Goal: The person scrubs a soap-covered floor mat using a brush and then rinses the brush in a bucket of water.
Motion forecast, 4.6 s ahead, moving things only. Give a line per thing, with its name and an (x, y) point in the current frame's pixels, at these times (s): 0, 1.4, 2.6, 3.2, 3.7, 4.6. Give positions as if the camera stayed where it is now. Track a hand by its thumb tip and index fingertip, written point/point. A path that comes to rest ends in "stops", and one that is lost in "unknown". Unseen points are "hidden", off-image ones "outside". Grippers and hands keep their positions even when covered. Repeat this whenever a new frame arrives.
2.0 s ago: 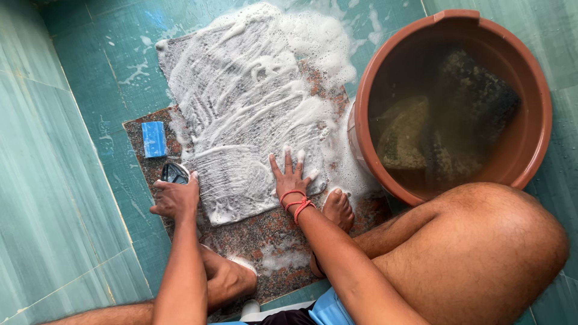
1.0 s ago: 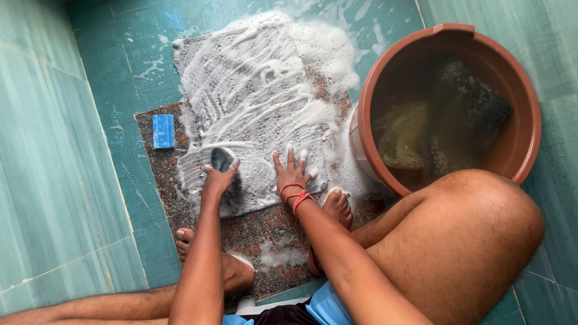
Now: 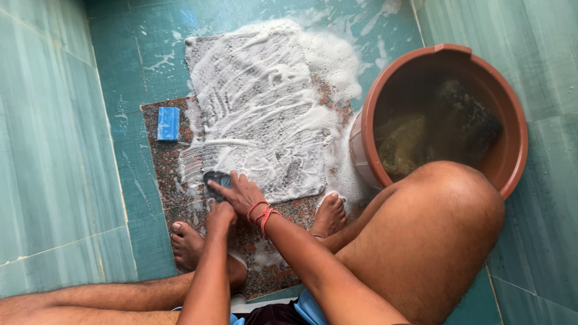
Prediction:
oval blue-black scrub brush: (219, 183) (293, 128) (300, 126) (292, 137) (318, 145) (240, 149)
left hand: (231, 216)/(228, 211) (231, 226)/(230, 224) (234, 223)/(232, 222) (236, 222)/(233, 220) (247, 216)/(240, 214) (211, 195)/(212, 196)
right hand: (230, 193)/(212, 179) (288, 132)/(300, 131) (295, 144)/(294, 119) (292, 156)/(292, 127) (310, 158)/(321, 138) (241, 168)/(241, 143)

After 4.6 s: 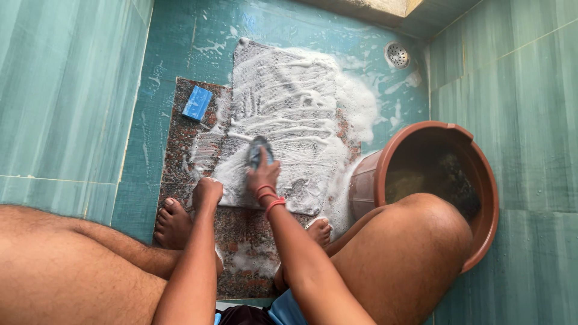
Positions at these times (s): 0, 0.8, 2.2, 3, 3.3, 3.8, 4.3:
oval blue-black scrub brush: (259, 153) (217, 155) (259, 173) (284, 169) (273, 188) (316, 175) (271, 189)
left hand: (214, 185)/(212, 186) (206, 179)/(207, 187) (199, 171)/(207, 178) (206, 171)/(208, 170) (219, 170)/(221, 168) (220, 174)/(222, 170) (221, 175)/(222, 175)
right hand: (253, 171)/(262, 149) (218, 174)/(216, 147) (252, 193)/(258, 167) (275, 185)/(286, 163) (268, 207)/(272, 184) (302, 189)/(315, 170) (266, 209)/(272, 187)

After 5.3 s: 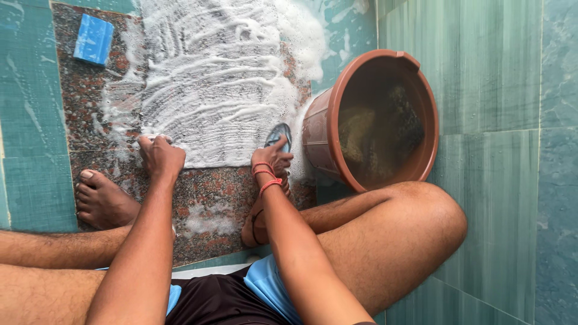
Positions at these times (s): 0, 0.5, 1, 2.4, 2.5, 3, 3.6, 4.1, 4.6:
oval blue-black scrub brush: (278, 141) (219, 138) (236, 132) (158, 150) (184, 116) (137, 141) (150, 150) (166, 110) (211, 114)
left hand: (174, 153)/(164, 146) (177, 161)/(161, 147) (179, 162)/(162, 148) (107, 138)/(109, 124) (113, 139)/(116, 127) (116, 150)/(119, 142) (95, 137)/(113, 143) (91, 136)/(115, 140) (87, 134)/(115, 131)
right hand: (264, 153)/(281, 135) (211, 157)/(221, 133) (227, 151)/(243, 127) (160, 173)/(152, 140) (181, 138)/(186, 104) (140, 169)/(132, 131) (159, 174)/(146, 139) (163, 133)/(166, 99) (200, 136)/(209, 105)

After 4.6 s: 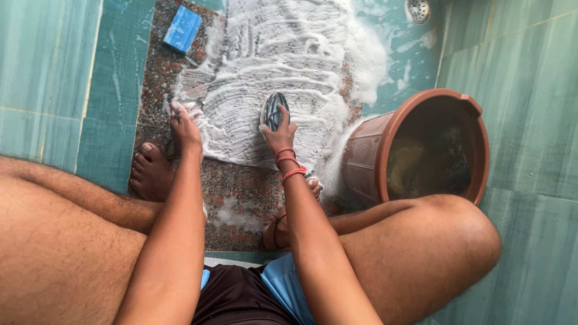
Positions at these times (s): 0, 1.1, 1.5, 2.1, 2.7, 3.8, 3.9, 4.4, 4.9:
oval blue-black scrub brush: (275, 113) (214, 158) (291, 144) (289, 139) (254, 131) (281, 140) (236, 145) (313, 161) (274, 149)
left hand: (173, 103)/(192, 108) (181, 100)/(203, 105) (216, 107)/(232, 120) (227, 128)/(225, 125) (220, 131)/(220, 125) (215, 133)/(217, 125) stops
right hand: (260, 130)/(275, 105) (222, 173)/(208, 150) (275, 154)/(297, 135) (274, 145)/(297, 131) (248, 156)/(257, 125) (276, 157)/(285, 137) (236, 163)/(241, 137) (295, 169)/(320, 158) (262, 167)/(279, 147)

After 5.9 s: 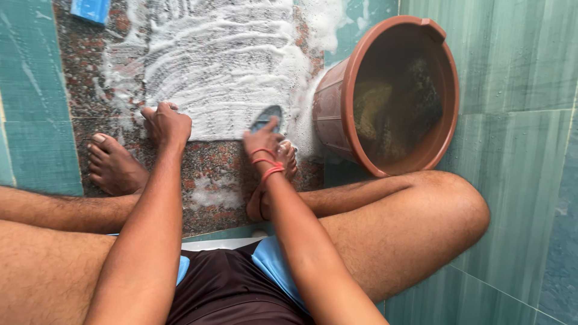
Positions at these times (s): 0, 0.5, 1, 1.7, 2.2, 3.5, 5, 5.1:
oval blue-black scrub brush: (266, 122) (209, 104) (224, 107) (145, 97) (256, 123) hidden hidden hidden
left hand: (178, 121)/(173, 111) (214, 113)/(196, 97) (223, 132)/(215, 92) (162, 122)/(127, 82) (259, 141)/(263, 109) (268, 120)/(274, 113) (283, 92)/(281, 86) (288, 87)/(287, 79)
right hand: (248, 134)/(275, 117) (210, 126)/(215, 104) unknown

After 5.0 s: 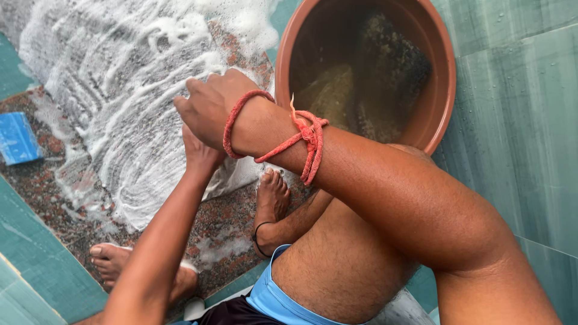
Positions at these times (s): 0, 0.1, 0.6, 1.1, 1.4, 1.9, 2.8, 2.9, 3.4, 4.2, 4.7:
oval blue-black scrub brush: hidden hidden (232, 157) (204, 155) (141, 169) (136, 174) (136, 196) stops
left hand: (230, 129)/(226, 122) (231, 122)/(227, 113) (238, 149)/(235, 136) (207, 173)/(212, 147) (159, 183)/(145, 152) (173, 186)/(135, 160) outside outside outside outside outside
right hand: (197, 118)/(195, 105) (198, 115)/(193, 100) (205, 104)/(206, 97) (224, 145)/(208, 111) (215, 145)/(199, 112) (216, 149)/(201, 119) (218, 150)/(200, 122) (210, 151)/(196, 126) (107, 147)/(106, 147) (99, 145)/(79, 134) (85, 135)/(57, 122)

